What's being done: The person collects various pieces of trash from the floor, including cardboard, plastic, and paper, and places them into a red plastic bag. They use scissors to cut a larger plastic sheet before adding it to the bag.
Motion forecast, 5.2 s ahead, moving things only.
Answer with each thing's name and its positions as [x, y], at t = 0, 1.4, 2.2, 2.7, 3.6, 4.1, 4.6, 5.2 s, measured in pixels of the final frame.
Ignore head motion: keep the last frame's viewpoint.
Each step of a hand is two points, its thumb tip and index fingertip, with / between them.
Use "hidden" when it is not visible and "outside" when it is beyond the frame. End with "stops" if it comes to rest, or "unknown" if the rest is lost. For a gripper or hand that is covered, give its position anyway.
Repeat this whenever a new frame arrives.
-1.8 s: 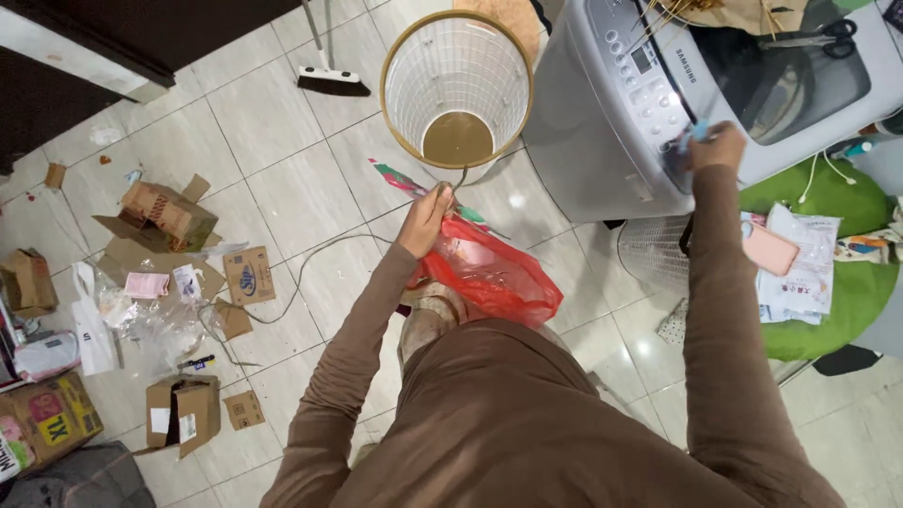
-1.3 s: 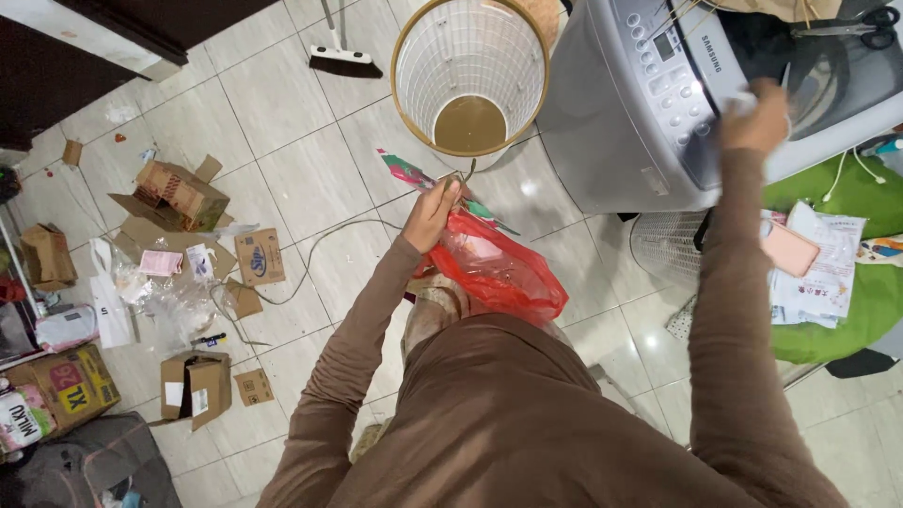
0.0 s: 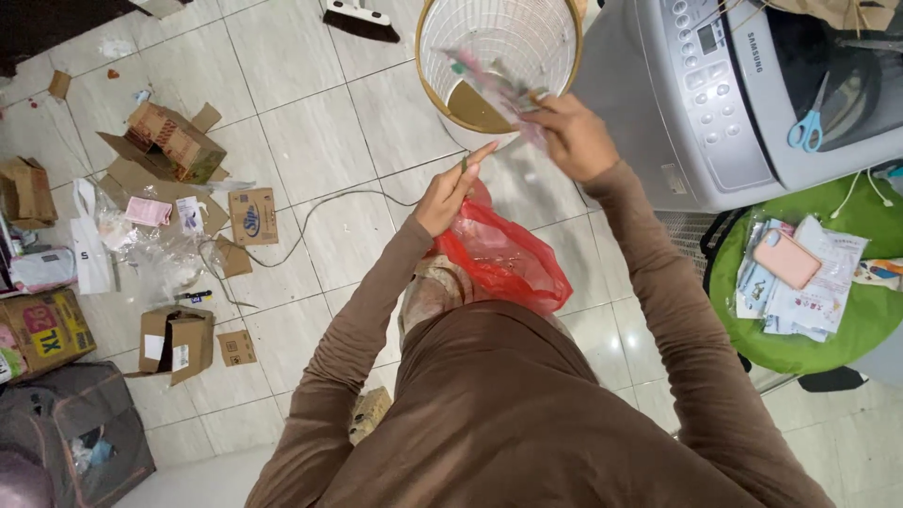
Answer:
red plastic bag: [505, 258] [418, 256] [366, 268] [285, 278] [333, 281] [223, 308] [218, 282] [270, 288]
cartoon-printed plastic kite: [494, 87] outside [390, 66] [306, 169] [234, 196] [251, 192] [210, 176] [180, 197]
left hand: [476, 169]/[493, 145] [355, 215]/[347, 193] [295, 211]/[289, 201] [241, 209]/[239, 192] [270, 233]/[244, 207] [132, 255]/[140, 223] [150, 239]/[154, 208] [243, 233]/[230, 207]
right hand: [544, 131]/[525, 124] outside [427, 13]/outside [353, 89]/[314, 86] [253, 149]/[223, 147] [288, 106]/[238, 80] [203, 133]/[254, 103] [190, 196]/[200, 191]

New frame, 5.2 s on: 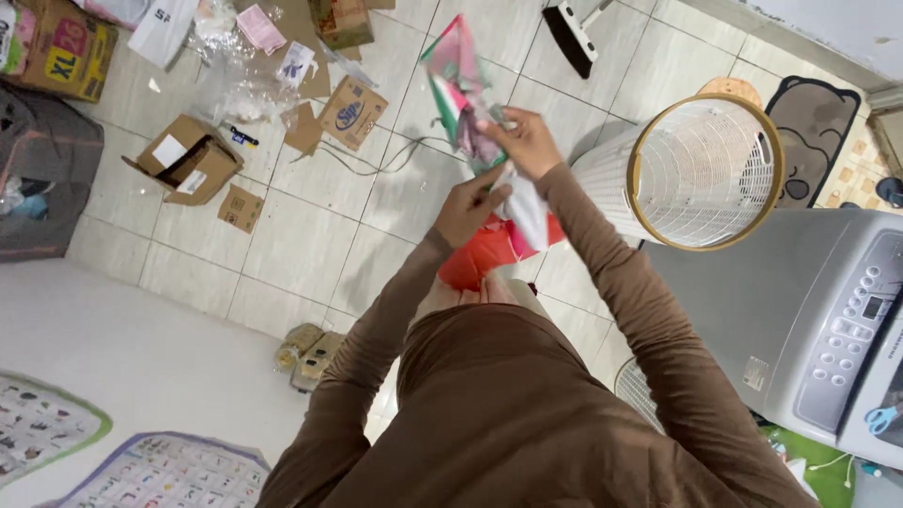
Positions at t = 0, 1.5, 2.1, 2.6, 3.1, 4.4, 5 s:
red plastic bag: [487, 254] [415, 218] [375, 232] [373, 225] [372, 228] [394, 184] [413, 202]
cartoon-printed plastic kite: [477, 120] [413, 183] [413, 182] [376, 193] [367, 186] [352, 214] [376, 171]
left hand: [508, 195]/[511, 163] [370, 155]/[379, 159] [349, 189]/[354, 187] [333, 199]/[336, 196] [311, 208]/[317, 204] [334, 221]/[340, 217] [367, 215]/[365, 201]
right hand: [481, 124]/[488, 125] [435, 178]/[419, 174] [422, 185]/[423, 182] [387, 179]/[374, 179] [397, 151]/[377, 132] [363, 234]/[342, 201] [397, 128]/[390, 119]

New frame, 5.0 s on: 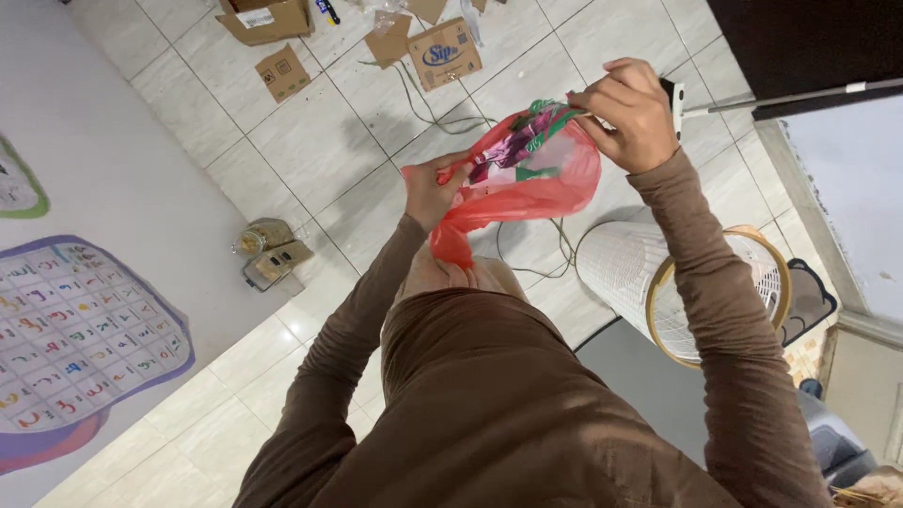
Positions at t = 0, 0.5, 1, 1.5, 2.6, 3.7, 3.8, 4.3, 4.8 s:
red plastic bag: [515, 186] [474, 175] [444, 136] [502, 248] [498, 208] [528, 175] [517, 176] [471, 156] [446, 162]
cartoon-printed plastic kite: [519, 141] [485, 140] [462, 151] [517, 153] [584, 187] [479, 198] [479, 200] [469, 145] [425, 134]
left hand: [467, 172]/[469, 157] [442, 129]/[449, 129] [426, 145]/[430, 143] [474, 178]/[475, 169] [478, 173]/[476, 160] [459, 149]/[473, 141] [463, 152]/[475, 147] [408, 131]/[424, 128] [363, 147]/[375, 138]
right hand: [567, 116]/[569, 104] [520, 152]/[522, 158] [487, 174]/[491, 171] [475, 187]/[504, 113] [597, 130]/[596, 136] [481, 192]/[477, 176] [477, 190]/[475, 177] [531, 163]/[560, 156] [540, 153]/[538, 160]

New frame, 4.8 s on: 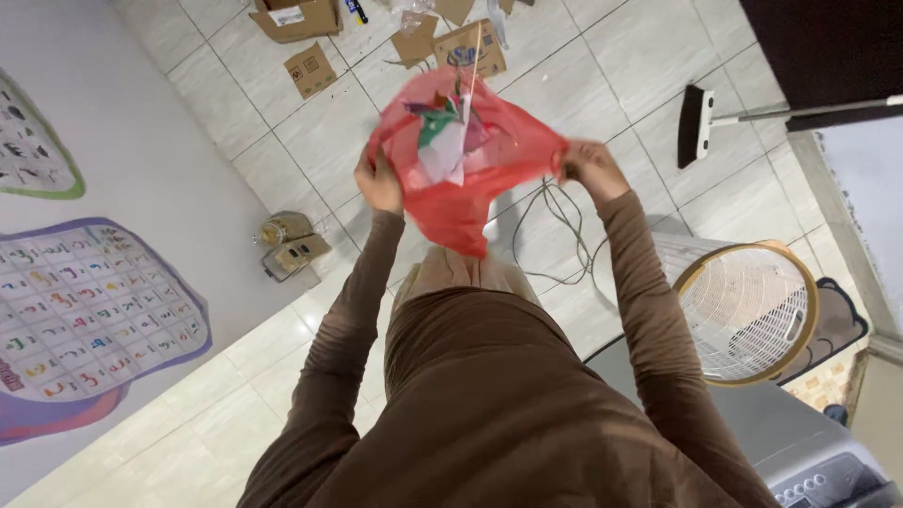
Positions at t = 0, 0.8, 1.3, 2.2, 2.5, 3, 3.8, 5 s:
red plastic bag: [463, 162] [480, 160] [444, 176] [417, 13] outside outside outside outside
cartoon-printed plastic kite: [443, 134] [451, 192] [439, 199] [418, 36] outside outside outside outside
left hand: [382, 144]/[394, 136] [406, 182]/[422, 182] [370, 201]/[381, 193] [372, 33]/[375, 32] outside outside outside outside
right hand: [558, 158]/[556, 164] [480, 198]/[474, 197] [459, 217]/[438, 211] outside outside outside outside outside

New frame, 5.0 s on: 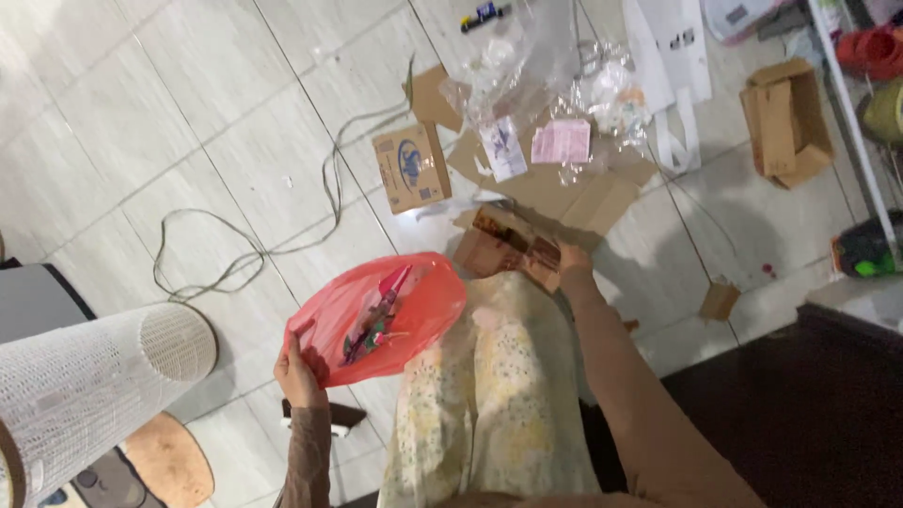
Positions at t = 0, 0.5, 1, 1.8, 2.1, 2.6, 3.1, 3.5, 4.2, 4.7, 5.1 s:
red plastic bag: [377, 317] [350, 314] [505, 260] [797, 76] [725, 160] [574, 198] [536, 204] [547, 179] [814, 98] outside outside
cartoon-printed plastic kite: [377, 316] [350, 314] [488, 264] [803, 83] [736, 163] [575, 204] [534, 207] [539, 186] [773, 109] outside outside
printed brown cardboard snack box: [511, 247] [550, 217] [823, 183] outside outside stops
white tote bag with black lettering: [667, 56] [667, 56] [667, 56] [667, 56] [667, 56] [667, 56] [667, 32] [685, 32] [895, 54] outside outside
left hand: [284, 331]/[303, 333] [231, 324]/[260, 316] [325, 218]/[370, 213] [634, 98]/[655, 125] [576, 182]/[596, 189] [483, 231]/[502, 232] [463, 233]/[478, 225] [451, 205]/[467, 218] [596, 77]/[623, 111] [793, 36]/[817, 56] [712, 137]/[755, 124]
right hand: [564, 260]/[559, 240] [598, 259]/[603, 247] [879, 227]/[863, 226] outside outside [701, 122]/[714, 112] [647, 84]/[651, 85] [766, 37]/[771, 29] outside outside outside

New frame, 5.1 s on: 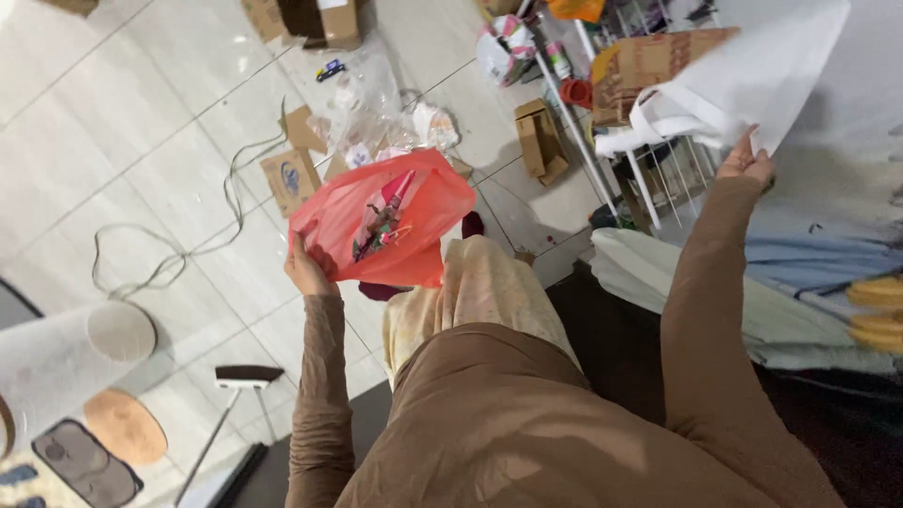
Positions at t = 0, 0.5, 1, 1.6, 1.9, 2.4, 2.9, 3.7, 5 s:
red plastic bag: [381, 219] [318, 240] [316, 241] [342, 228] [339, 225] [323, 219] [300, 209] [310, 282] [337, 266]
cartoon-printed plastic kite: [381, 219] [322, 246] [323, 245] [345, 227] [342, 225] [321, 225] [314, 250] [302, 297] [336, 271]
white tote bag with black lettering: [755, 78] [706, 150] [706, 150] [706, 150] [706, 150] [706, 150] [706, 150] [706, 150] hidden
crumpled white tissue: [435, 127] [435, 127] [435, 127] [435, 127] [438, 122] [406, 79] [291, 227] [312, 261] [336, 249]
left hand: [290, 234]/[310, 226] [251, 284]/[268, 278] [276, 279]/[286, 280] [300, 260]/[309, 255] [299, 257]/[308, 252] [285, 254]/[291, 250] [268, 253]/[267, 243] [256, 323]/[264, 311] [308, 310]/[310, 307]
right hand: [764, 150]/[757, 144] [578, 62]/[631, 55] [453, 134]/[467, 109] [443, 125]/[444, 108] [450, 120]/[454, 109] [426, 88]/[427, 77] [317, 214]/[305, 209] [367, 144]/[358, 144] [400, 149]/[405, 145]

